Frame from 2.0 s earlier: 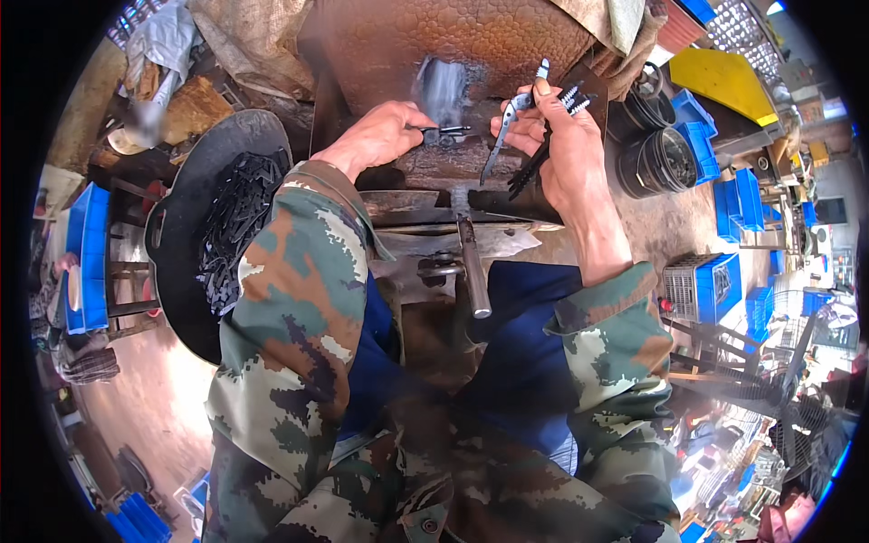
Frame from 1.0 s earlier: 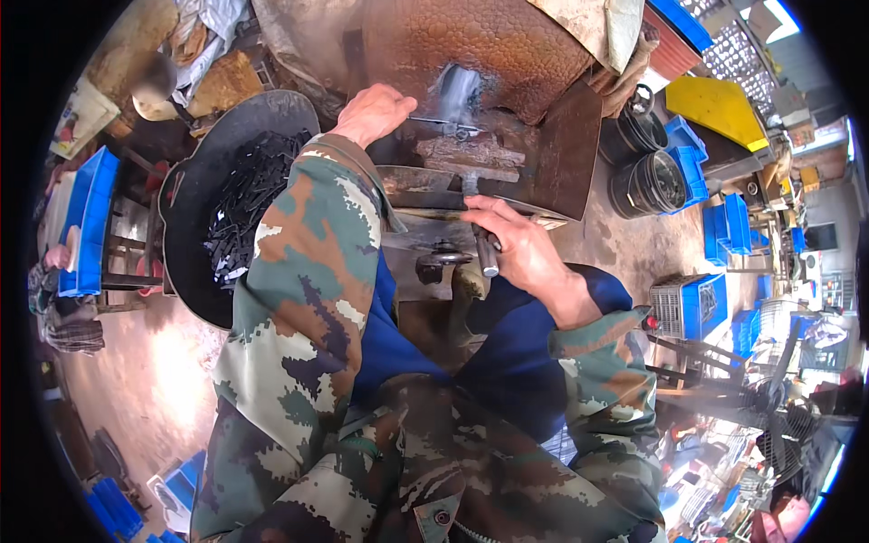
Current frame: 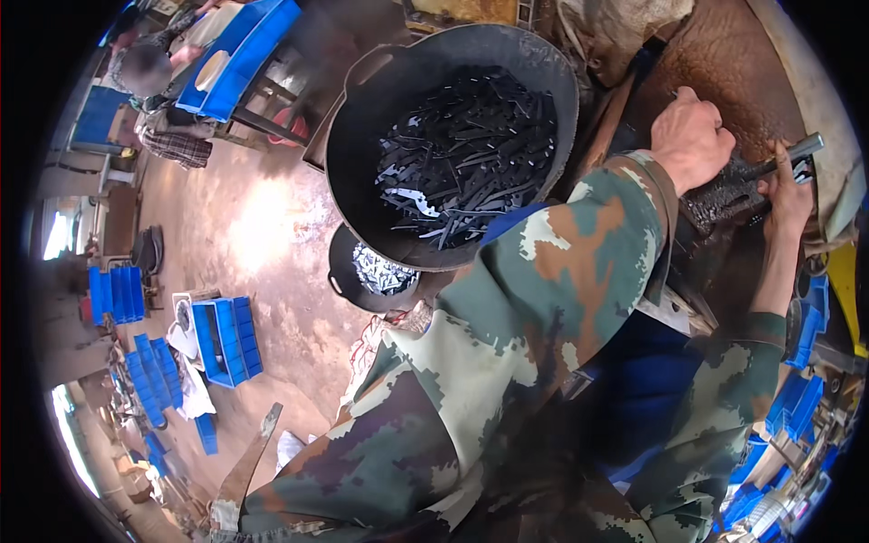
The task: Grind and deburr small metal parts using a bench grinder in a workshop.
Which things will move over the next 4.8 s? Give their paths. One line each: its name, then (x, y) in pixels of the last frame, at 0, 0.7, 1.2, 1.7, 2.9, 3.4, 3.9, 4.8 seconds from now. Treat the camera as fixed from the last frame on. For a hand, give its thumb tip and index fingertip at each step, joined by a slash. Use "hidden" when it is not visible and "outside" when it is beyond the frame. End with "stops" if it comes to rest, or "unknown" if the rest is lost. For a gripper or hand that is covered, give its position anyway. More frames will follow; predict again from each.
grinding jig with lever handle: (733, 187) (717, 171) stops
bunch of dark plier halves: (798, 174) (776, 179) (774, 188) (776, 187) (777, 184) (779, 181) (769, 187) (762, 190)
steel plier half: hidden hidden (395, 187) (446, 179) (406, 140) (425, 129) (463, 148) (492, 140)
steel plier half: hidden hidden hidden hidden hidden (418, 116) (457, 133) (485, 132)
left hand: (724, 138)/(715, 133) (517, 88)/(515, 83) (387, 193)/(390, 179) (446, 179)/(457, 182) (407, 153)/(413, 147) (426, 139)/(429, 98) (463, 139)/(475, 135) (502, 155)/(515, 157)
right hand: (776, 143)/(773, 142) (773, 133)/(770, 129) stops

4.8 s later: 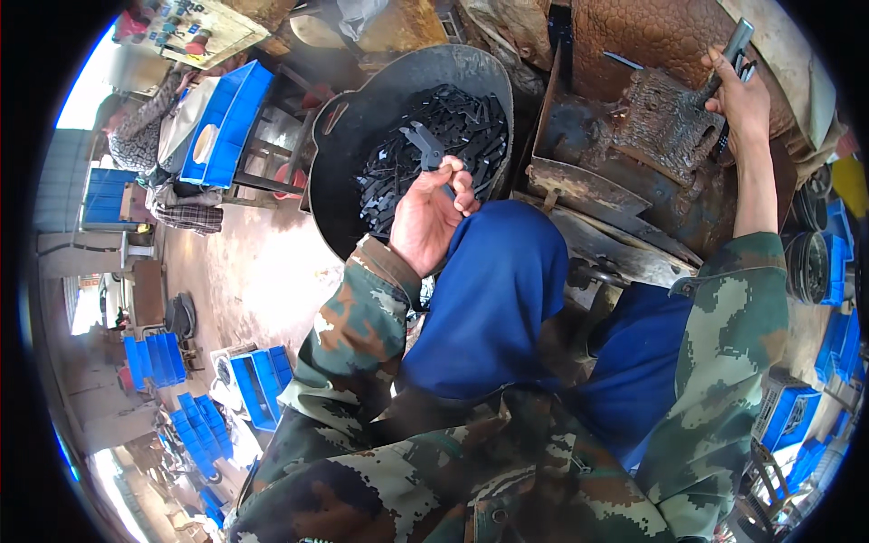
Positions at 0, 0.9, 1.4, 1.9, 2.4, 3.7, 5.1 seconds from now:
grinding jig with lever handle: (683, 117) (682, 121) (681, 118) (682, 120) (684, 120) (681, 116) (666, 214)
steel plier half: (625, 61) hidden hidden hidden hidden hidden (649, 149)
steel plier half: (433, 155) hidden hidden hidden hidden hidden (644, 131)
steel plier half: (425, 149) hidden hidden hidden hidden hidden (638, 126)
left hand: (445, 165)/(459, 164) (678, 8)/(694, 37) (633, 35)/(649, 54) (633, 36)/(648, 57) (634, 38)/(646, 55) (629, 35)/(640, 52) (629, 136)/(621, 131)
right hand: (712, 51)/(710, 51) (710, 51)/(712, 58) (714, 54)/(717, 57) (716, 54)/(720, 55) (714, 51)/(718, 56) (711, 50)/(716, 54) (664, 282)/(646, 259)

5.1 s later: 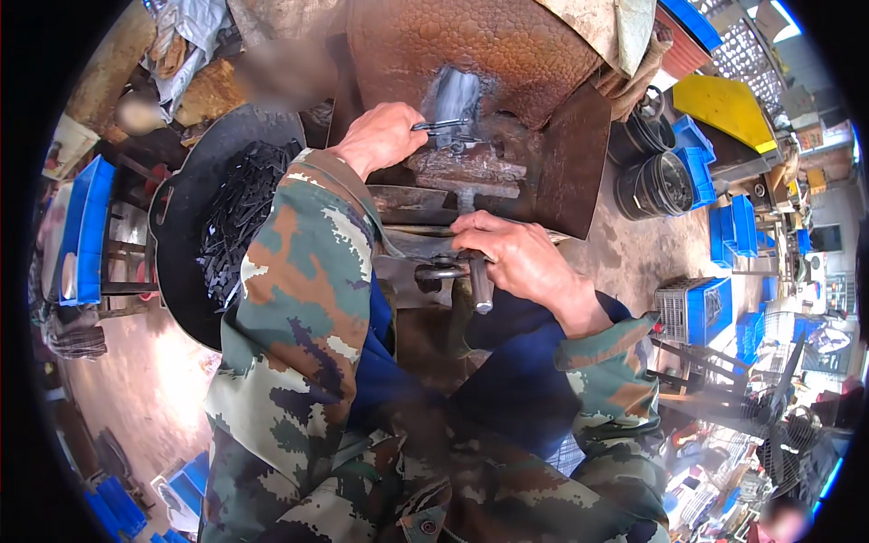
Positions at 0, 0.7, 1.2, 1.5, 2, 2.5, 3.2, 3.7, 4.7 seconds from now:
grinding jig with lever handle: (466, 197) (466, 202) (466, 202) (466, 202) (466, 202) (466, 202) (468, 200) (475, 153) (497, 88)
bunch of dark plier halves: hidden (519, 156) (536, 170) (550, 181) (544, 190) (552, 196) (497, 264) (560, 186) (546, 40)
steel plier half: (445, 141) (492, 104) (501, 140) (534, 143) (518, 152) (519, 158) hidden hidden hidden
steel plier half: (432, 128) (459, 101) (429, 108) (442, 133) (447, 141) (442, 134) (442, 134) (434, 106) (421, 64)
steel plier half: (429, 124) (464, 96) (425, 101) (438, 128) (440, 124) (416, 82) (412, 65) (467, 45) (465, 49)
left hand: (421, 137)/(414, 135) (469, 113)/(475, 130) (421, 114)/(423, 126) (426, 138)/(431, 136) (431, 132)/(434, 126) (398, 91)/(399, 85) (403, 76)/(409, 79) (462, 59)/(458, 65) (456, 67)/(454, 75)
right hand: (492, 259)/(464, 245) (507, 104)/(501, 100) (526, 119)/(517, 124) (566, 122)/(549, 129) (551, 133)/(538, 135) (549, 141)/(534, 134) (484, 262)/(469, 240) (505, 184)/(510, 160) (514, 29)/(512, 36)

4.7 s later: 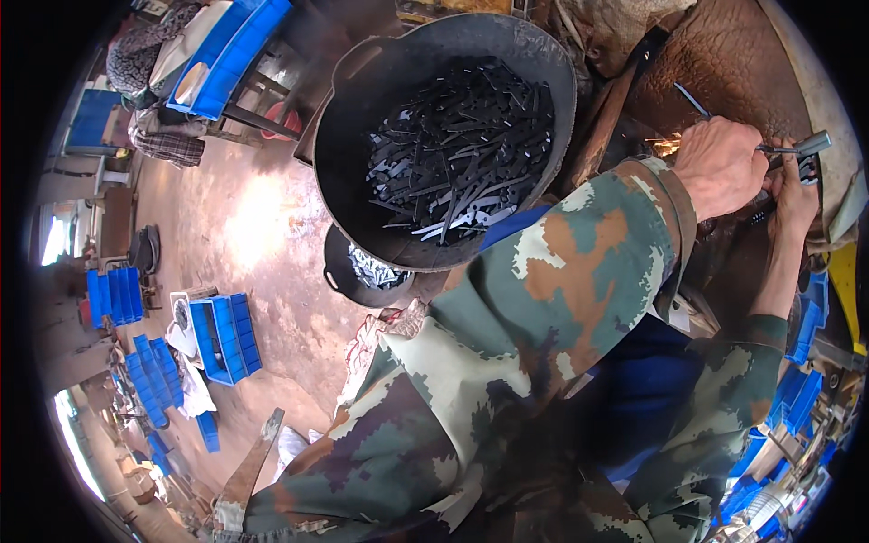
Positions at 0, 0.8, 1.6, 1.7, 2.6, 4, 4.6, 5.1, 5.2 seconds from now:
grinding jig with lever handle: (751, 183) (752, 181) (764, 180) (764, 180) (761, 182) (736, 199) stops
bunch of dark plier halves: (801, 174) (799, 170) (801, 170) (801, 170) (799, 169) (779, 187) stops
steel plier half: (694, 103) (690, 101) (692, 101) (692, 102) (688, 100) (684, 95) stops
left hand: (754, 159)/(744, 158) (746, 160)/(736, 161) (752, 161)/(742, 167) (753, 163)/(743, 166) (750, 162)/(742, 162) (760, 150)/(747, 137) (745, 154)/(742, 143) (750, 161)/(735, 131) (751, 161)/(737, 133)

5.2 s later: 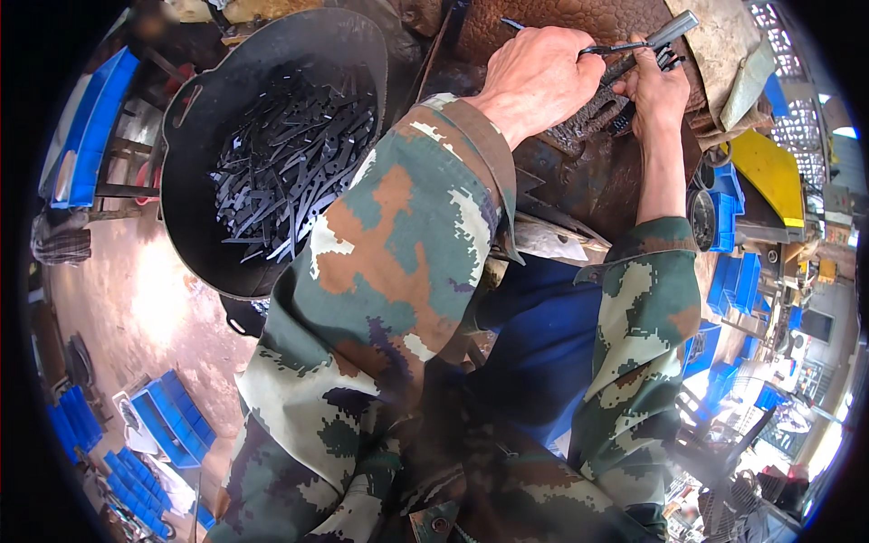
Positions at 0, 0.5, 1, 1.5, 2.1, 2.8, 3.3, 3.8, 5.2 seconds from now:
steel plier half: (597, 50) (599, 50) (599, 51) (598, 53) (598, 57) (596, 60) (596, 65) (599, 73) (600, 81)
left hand: (600, 65)/(579, 44) (598, 66)/(580, 48) (598, 69)/(578, 47) (600, 69)/(579, 45) (598, 70)/(580, 54) (595, 73)/(580, 55) (591, 76)/(582, 61) (589, 85)/(588, 76) (590, 92)/(586, 84)

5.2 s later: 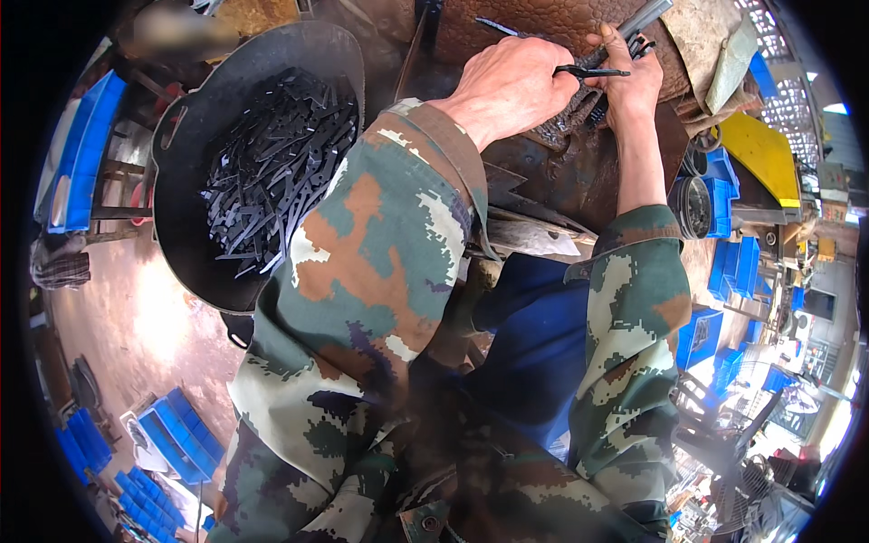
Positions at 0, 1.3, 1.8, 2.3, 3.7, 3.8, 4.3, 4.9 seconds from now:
grinding jig with lever handle: (573, 106) (573, 106) (572, 105) (572, 161) (552, 199) stops
bunch of dark plier halves: (618, 79) (615, 79) (610, 91) (590, 198) (614, 166) (611, 164) (621, 180) (605, 181)
steel plier half: (497, 27) (498, 27) (491, 26) hidden (599, 103) (593, 105) (596, 135) (603, 151)
steel plier half: (576, 72) (578, 79) (587, 55) (547, 42) (579, 91) (564, 78) (511, 104) (513, 118)
left hand: (566, 83)/(562, 76) (567, 88)/(562, 82) (579, 67)/(577, 59) (549, 54)/(529, 51) (589, 103)/(582, 118) (572, 85)/(566, 100) (500, 100)/(503, 102) (498, 116)/(512, 116)
right hand: (604, 27)/(603, 31) (602, 26)/(600, 29) (600, 33)/(600, 39) (551, 208)/(559, 177) (619, 107)/(610, 104) (617, 103)/(605, 102) (638, 121)/(617, 125) (652, 133)/(629, 132)

